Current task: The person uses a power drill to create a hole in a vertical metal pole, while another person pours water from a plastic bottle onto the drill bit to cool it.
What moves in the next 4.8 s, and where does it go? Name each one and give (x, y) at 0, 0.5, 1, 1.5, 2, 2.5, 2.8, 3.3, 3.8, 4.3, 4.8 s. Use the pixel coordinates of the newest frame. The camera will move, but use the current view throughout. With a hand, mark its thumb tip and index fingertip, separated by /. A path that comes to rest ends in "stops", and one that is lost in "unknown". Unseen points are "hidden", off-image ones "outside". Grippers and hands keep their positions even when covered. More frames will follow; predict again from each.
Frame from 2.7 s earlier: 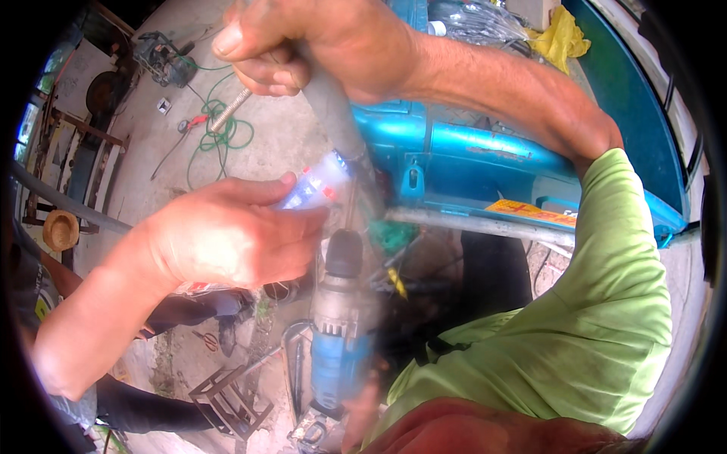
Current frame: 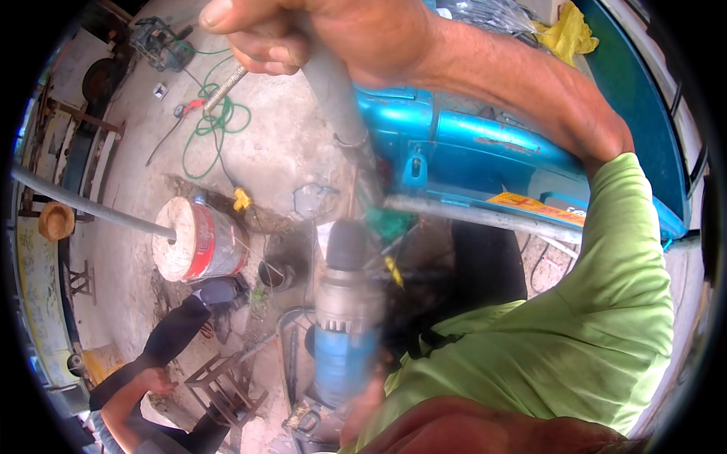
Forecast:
long metal bolt: (225, 90) (228, 85) (229, 84) (229, 86) (226, 87) (231, 83) (234, 77) (223, 88) stops
right hand: (201, 10)/(264, 49) (204, 12)/(263, 51) (205, 8)/(257, 52) (208, 15)/(257, 52) (201, 22)/(239, 57) (212, 25)/(250, 60) outside/(266, 41) (177, 20)/(222, 56) (193, 13)/(261, 52) (201, 5)/(273, 45) (202, 13)/(263, 52)

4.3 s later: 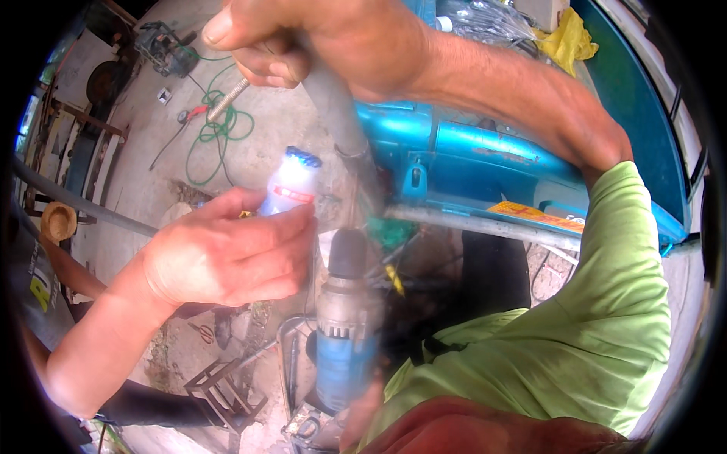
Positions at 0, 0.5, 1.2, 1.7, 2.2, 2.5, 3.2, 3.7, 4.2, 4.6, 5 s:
blue and gray power drill: (346, 321) (345, 322) (346, 308) (345, 306) (345, 314) (343, 324) (353, 334) (348, 332) (346, 332) (345, 323) (341, 320)
long metal bolt: (228, 100) (226, 99) (421, 237) (309, 160) (154, 67) (166, 57) (167, 47) (169, 48) (161, 50) (175, 44) (172, 47)
left hand: (363, 352)/(355, 337) (373, 361)/(371, 351) (368, 360)/(365, 351) (377, 360)/(374, 354) (370, 349)/(363, 338) (350, 288)/(352, 261) (283, 259)/(308, 232) (259, 240)/(276, 217) (236, 222)/(248, 196) (328, 312)/(322, 295) (377, 360)/(375, 353)
right hand: (202, 22)/(272, 61) (203, 29)/(263, 67) (434, 216)/(395, 165) (417, 100)/(417, 67) unknown

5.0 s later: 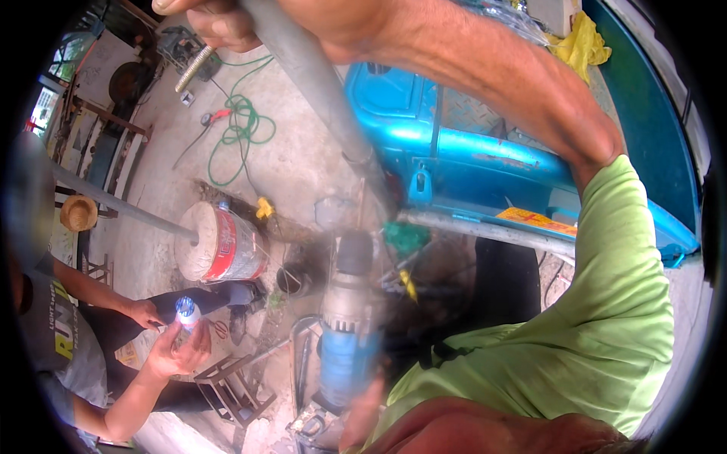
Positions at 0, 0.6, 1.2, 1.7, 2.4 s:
blue and gray power drill: (349, 318) (350, 317) (351, 320) (364, 340) (373, 351)
long metal bolt: (194, 68) (195, 68) (202, 72) (217, 87) hidden
left hand: (380, 358)/(379, 352) (385, 362)/(386, 357) (355, 395)/(370, 379) (350, 410)/(396, 367) (378, 388)/(397, 370)
right hand: outside/(187, 37) outside/(182, 30) outside/(196, 46) (246, 42)/(298, 50) (343, 133)/(360, 93)

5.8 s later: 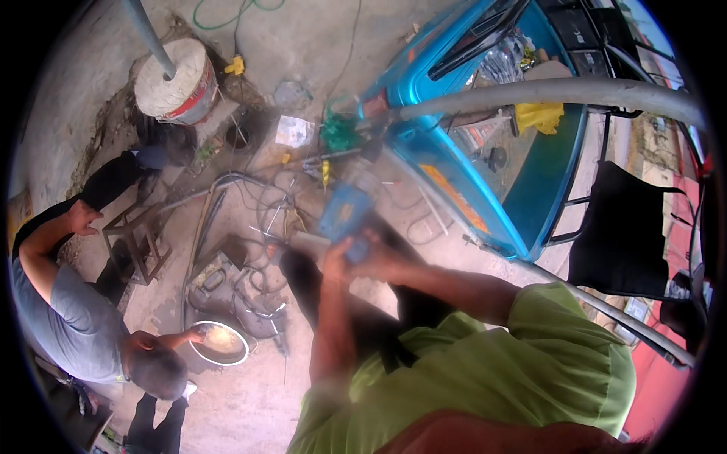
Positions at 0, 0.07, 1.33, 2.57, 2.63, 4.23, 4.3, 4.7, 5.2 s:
blue and gray power drill: (348, 209) (347, 208) (343, 213) (345, 213) (344, 212) (321, 185) (322, 179) (311, 177) (311, 175)
long metal bolt: hidden hidden hidden hidden hidden hidden (416, 65) (416, 89) (405, 79)
left hand: (349, 236)/(361, 229) (350, 235)/(361, 229) (351, 241)/(352, 230) (350, 243)/(353, 229) (349, 243)/(351, 229) (325, 230)/(326, 215) (323, 226)/(323, 212) (315, 220)/(314, 210) (319, 223)/(313, 202)
right hand: (351, 274)/(363, 235) (350, 273)/(362, 233) (350, 277)/(349, 248) (375, 245)/(371, 247) (378, 236)/(372, 241) (486, 67)/(442, 55) (494, 62)/(438, 50) (476, 72)/(419, 68) (415, 70)/(403, 71)

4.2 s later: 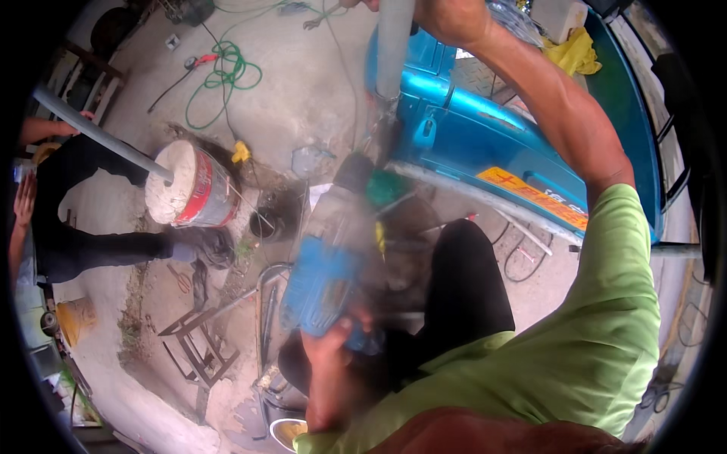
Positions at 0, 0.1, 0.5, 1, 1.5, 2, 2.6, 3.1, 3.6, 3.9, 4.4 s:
blue and gray power drill: (329, 255) (329, 245) (322, 246) (321, 245) (328, 247) (337, 243) (317, 246) (318, 247) (314, 246) (319, 247) (328, 247)
long metal bolt: hidden (334, 2) (334, 17) (318, 22) (332, 24) (330, 23) hidden hidden hidden hidden hidden
left hand: (350, 320)/(354, 296) (347, 315)/(350, 292) (343, 305)/(344, 291) (350, 309)/(340, 280) (359, 313)/(354, 294) (366, 306)/(362, 288) (351, 312)/(345, 295) (355, 309)/(349, 294) (348, 305)/(337, 287) (357, 307)/(342, 287) (367, 308)/(353, 286)
right hand: outside outside outside outside/(312, 16) outside/(331, 21) outside/(321, 12) outside/(298, 19) outside/(301, 24) (301, 0)/(302, 25) outside/(294, 25) (302, 4)/(294, 26)

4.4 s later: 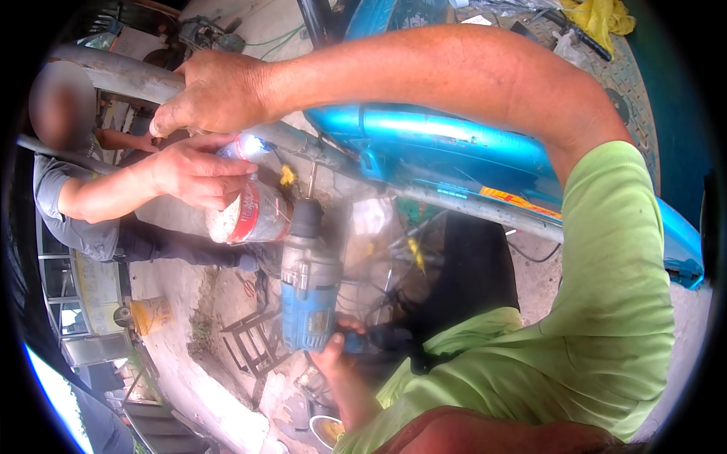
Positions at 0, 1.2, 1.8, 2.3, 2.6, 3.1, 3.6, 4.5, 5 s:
left hand: (338, 337)/(337, 314) (329, 343)/(338, 320) (331, 333)/(327, 313) (315, 314)/(312, 308) (318, 315)/(310, 306) (329, 325)/(327, 311) (331, 332)/(328, 317) stops
right hand: (159, 141)/(185, 135) (158, 138)/(185, 130) (153, 138)/(192, 131) (152, 140)/(193, 133) (152, 141)/(184, 133) (152, 138)/(185, 129) (156, 132)/(170, 133) (149, 119)/(176, 127) (145, 118)/(168, 127)

